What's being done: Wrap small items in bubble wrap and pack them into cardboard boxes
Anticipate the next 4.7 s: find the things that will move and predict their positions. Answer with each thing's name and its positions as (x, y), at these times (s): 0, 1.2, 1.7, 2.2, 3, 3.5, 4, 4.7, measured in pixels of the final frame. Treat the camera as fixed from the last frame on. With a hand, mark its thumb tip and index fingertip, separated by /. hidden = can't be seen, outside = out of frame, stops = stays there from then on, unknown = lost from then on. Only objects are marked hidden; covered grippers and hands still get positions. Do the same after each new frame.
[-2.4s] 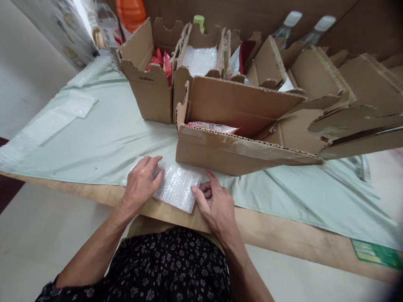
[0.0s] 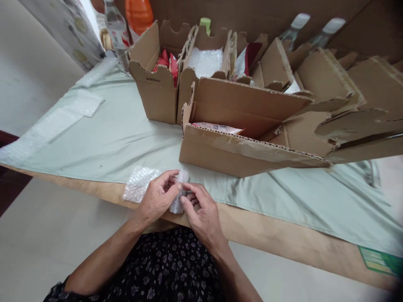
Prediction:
clear bubble wrap piece: (176, 191) (184, 190) (181, 194) (178, 193) (172, 197) (174, 202) (181, 197) (192, 189)
left hand: (180, 183)/(182, 174) (189, 198)/(193, 191) (173, 188)/(178, 180) (169, 190)/(173, 178) (159, 180)/(162, 176) (162, 186)/(167, 186) (172, 182)/(173, 170) (188, 199)/(192, 185)
right hand: (184, 197)/(179, 185) (196, 195)/(200, 175) (197, 194)/(196, 182) (181, 190)/(187, 168) (181, 193)/(182, 172) (183, 196)/(182, 176) (189, 193)/(188, 173) (197, 185)/(199, 172)

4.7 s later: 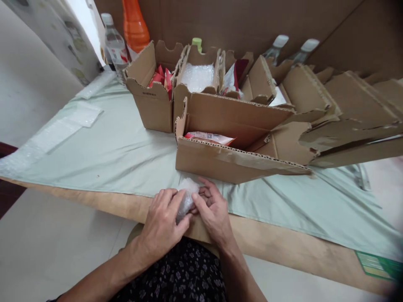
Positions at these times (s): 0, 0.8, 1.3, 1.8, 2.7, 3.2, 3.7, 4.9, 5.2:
clear bubble wrap piece: (187, 197) (204, 214) (287, 117) (244, 139) (241, 144) (247, 143) (215, 146) (151, 168) (137, 173)
open cardboard box with snack packets: (232, 144) (232, 144) (232, 144) (232, 144) (232, 144) (232, 144) (184, 158) (111, 159) (94, 160)
left hand: (184, 207)/(187, 193) (185, 216)/(192, 200) (178, 198)/(184, 198) stops
right hand: (193, 192)/(194, 179) (223, 221)/(209, 206) (285, 126)/(294, 121) (246, 144)/(255, 145) (246, 142)/(253, 143) (256, 176)/(263, 163) (217, 194)/(217, 181) (173, 201)/(170, 182) (144, 192)/(140, 166)

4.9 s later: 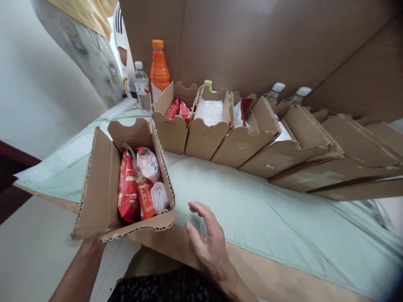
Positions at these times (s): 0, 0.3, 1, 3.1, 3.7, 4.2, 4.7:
clear bubble wrap piece: (164, 190) (150, 194) (141, 142) hidden hidden (136, 98) (156, 160)
open cardboard box with snack packets: (134, 180) (120, 180) (127, 139) (137, 121) stops
right hand: (185, 227)/(184, 206) (156, 215)/(155, 188) (155, 184)/(149, 165) (154, 181)/(148, 180) (154, 181)/(149, 181) (154, 181)/(150, 181) (168, 178)/(168, 150)

